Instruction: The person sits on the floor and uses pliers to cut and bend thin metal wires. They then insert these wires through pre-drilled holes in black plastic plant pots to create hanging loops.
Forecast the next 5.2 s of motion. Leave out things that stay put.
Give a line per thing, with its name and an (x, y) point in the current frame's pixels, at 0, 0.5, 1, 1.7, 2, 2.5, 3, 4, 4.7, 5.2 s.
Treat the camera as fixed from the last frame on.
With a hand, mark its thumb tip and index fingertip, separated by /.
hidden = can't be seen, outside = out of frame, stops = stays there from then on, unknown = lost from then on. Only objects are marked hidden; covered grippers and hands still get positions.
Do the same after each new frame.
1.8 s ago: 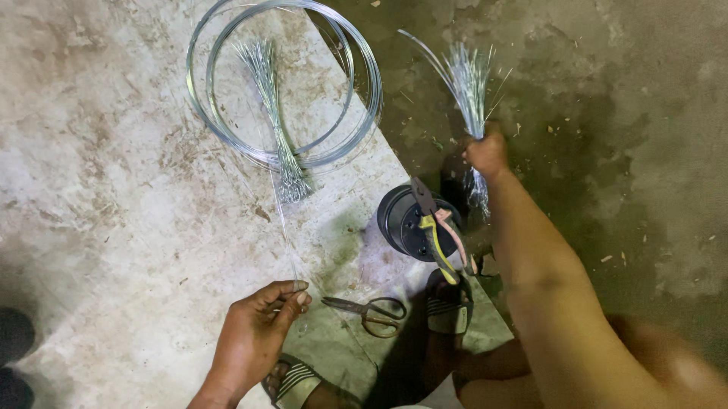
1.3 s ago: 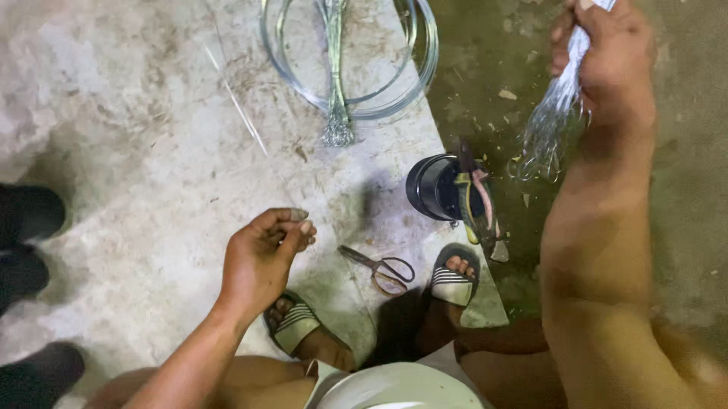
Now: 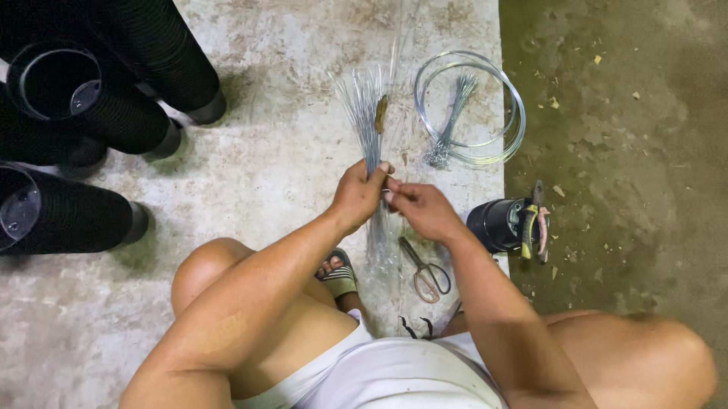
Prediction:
loose bundle of cut silver wires: (373, 165) (394, 187) (399, 197) (385, 159) (368, 110) (360, 108) (348, 114) (361, 142) (401, 151) (413, 148)
small brown dry leaf: (381, 114) (423, 142) (433, 154) hidden hidden hidden hidden hidden hidden hidden
left hand: (387, 161)/(393, 171) (407, 185)/(403, 194) (412, 199)/(408, 206) (389, 146)/(393, 154) (367, 104)/(374, 114) (380, 124)/(383, 136) (365, 112)/(367, 122) (379, 157)/(371, 159) (391, 179)/(387, 186) (385, 217)/(381, 221)
right hand: (392, 193)/(386, 193) (431, 139)/(433, 118) (445, 148)/(443, 139) (666, 212)/(651, 210) (525, 177)/(477, 168) (442, 173)/(409, 160) (435, 178)/(390, 169) (401, 177)/(380, 181) (395, 182)/(389, 181) (399, 175)/(399, 181)

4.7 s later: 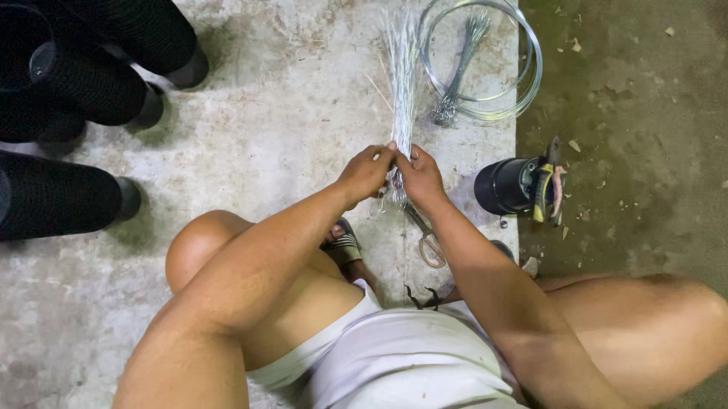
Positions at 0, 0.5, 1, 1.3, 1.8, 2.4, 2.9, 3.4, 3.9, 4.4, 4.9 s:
loose bundle of cut silver wires: (402, 119) (415, 115) (404, 126) (400, 170) (394, 183) (385, 184) stops
short stack of black plastic pots: (59, 197) (59, 197) (59, 197) (59, 197) (9, 211) (97, 190) (196, 202) (237, 194) (339, 135) (332, 128) (324, 104)
left hand: (391, 150)/(387, 157) (387, 192)/(382, 196) (387, 178)/(379, 176) (243, 52)/(215, 25) outside (105, 218)/(67, 238) (207, 218)/(162, 219) (161, 198)/(154, 220) (289, 156)/(253, 148) (308, 147)/(281, 127) (295, 139)/(276, 121)
right hand: (396, 154)/(390, 153) (400, 146)/(400, 151) (397, 161)/(400, 157) (398, 195)/(408, 191) (401, 205)/(421, 178) (280, 202)/(279, 180) (255, 188)/(255, 183) (289, 178)/(283, 169) (390, 95)/(396, 105) (368, 110)/(370, 76) (343, 110)/(347, 74)

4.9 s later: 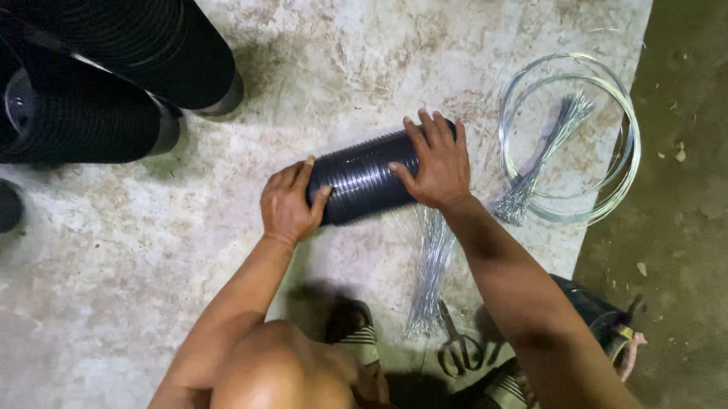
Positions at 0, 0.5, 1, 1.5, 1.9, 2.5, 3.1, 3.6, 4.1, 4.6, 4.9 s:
loose bundle of cut silver wires: (431, 270) (431, 270) (431, 270) (431, 270) (431, 270) (431, 270) (431, 270) (431, 270) (428, 277) (433, 304) (464, 381)
short stack of black plastic pots: (373, 175) (379, 189) (375, 204) (352, 127) (304, 138) (326, 140) stops
thin wire hanger with hook: hidden hidden hidden hidden hidden hidden hidden hidden (432, 296) (437, 294) (453, 273)
left hand: (326, 192)/(309, 164) (319, 190)/(310, 166) (298, 202)/(280, 211) (293, 157)/(309, 159) (263, 154)/(280, 152) (271, 173)/(261, 141) (342, 335)/(348, 276) (360, 323)/(361, 279) (426, 273)/(412, 283) (435, 261)/(440, 260) (436, 219)/(443, 223)
right hand: (389, 173)/(403, 130) (350, 181)/(358, 126) (445, 172)/(445, 172) (341, 160)/(352, 141) (301, 187)/(286, 156) (408, 278)/(410, 278) (374, 284)/(385, 288) (403, 287)/(403, 288) (442, 294)/(437, 295) (448, 323)/(439, 328) (466, 319)/(459, 321)

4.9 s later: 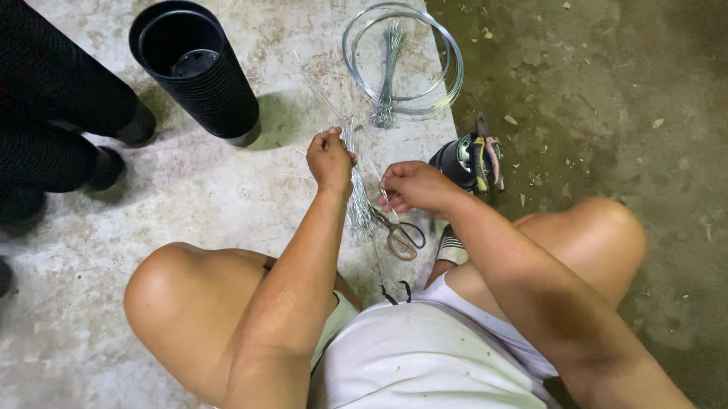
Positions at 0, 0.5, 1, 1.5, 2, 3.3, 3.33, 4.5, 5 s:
thin wire hanger with hook: (364, 159) (386, 125) (357, 111) (304, 70) (302, 52) (389, 140) (389, 141) (403, 134) (376, 137)
left hand: (334, 128)/(342, 131) (360, 136)/(361, 137) (356, 101)/(364, 98) (297, 65)/(307, 58) (295, 37)/(307, 31) (402, 141)/(401, 137) (402, 142)/(402, 137) (400, 139)/(404, 133) (369, 146)/(368, 141)
right hand: (386, 182)/(384, 189) (425, 97)/(422, 101) (367, 127)/(363, 136) (370, 163)/(363, 175) (364, 194)/(359, 201) (415, 142)/(412, 140) (415, 142)/(413, 140) (411, 135)/(413, 130) (458, 87)/(474, 63)

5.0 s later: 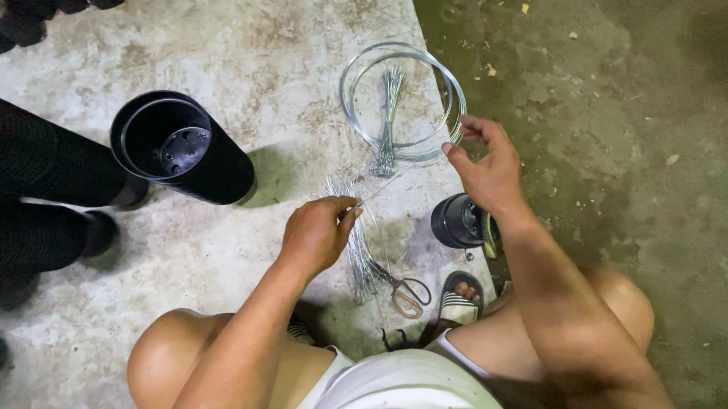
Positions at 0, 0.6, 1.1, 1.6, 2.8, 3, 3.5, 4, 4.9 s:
thin wire hanger with hook: (364, 201) (380, 180) (362, 192) (375, 207) (377, 205) (378, 200) (361, 200) (301, 159) (437, 96)
left hand: (357, 212)/(356, 204) (364, 191)/(359, 181) (344, 175)/(344, 165) (371, 199)/(372, 190) (374, 200)/(377, 196) (380, 201)/(379, 194) (357, 182)/(357, 173) (284, 133)/(292, 120) (194, 153)/(190, 151)
right hand: (447, 145)/(463, 119) (400, 190)/(398, 189) (383, 214)/(380, 213) (383, 211)/(377, 205) (384, 216)/(387, 220) (388, 213)/(386, 217) (384, 222)/(378, 221) (385, 281)/(381, 285) (394, 228)/(390, 223)

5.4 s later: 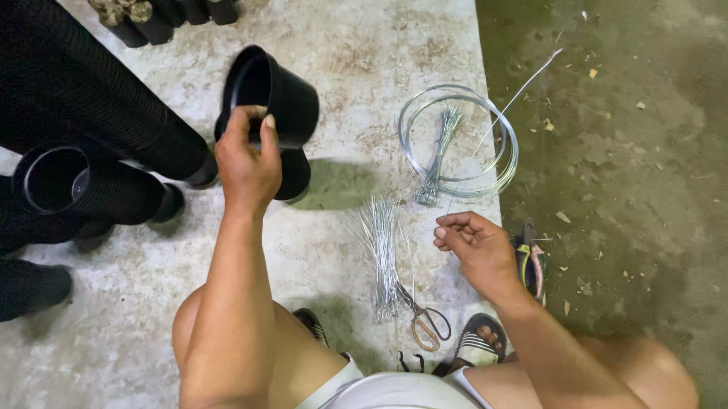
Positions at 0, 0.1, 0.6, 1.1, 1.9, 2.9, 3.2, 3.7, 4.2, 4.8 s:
thin wire hanger with hook: (491, 127) (506, 125) (523, 135) (501, 145) (487, 152) (437, 219) (430, 205) (368, 219) (412, 219) (423, 213)
single black plastic pot: (273, 100) (323, 130) (417, 229) (417, 225) (412, 196) (405, 244) (406, 238) (408, 235) (409, 243) (400, 243)
left hand: (269, 121)/(266, 117) (292, 134)/(288, 126) (384, 208)/(388, 203) (398, 219)/(395, 211) (411, 230)/(418, 213) (425, 233)/(425, 228) (425, 238)/(425, 231) (414, 248)/(412, 243) (419, 238)/(415, 231) (422, 240)/(423, 228)
right hand: (440, 233)/(438, 224) (448, 222)/(447, 212) (456, 206)/(461, 198) (452, 213)/(455, 206) (437, 215)/(441, 208) (427, 241)/(430, 230) (428, 243)/(427, 241) (423, 249)/(425, 242) (428, 246)/(426, 231) (427, 239)/(426, 236)

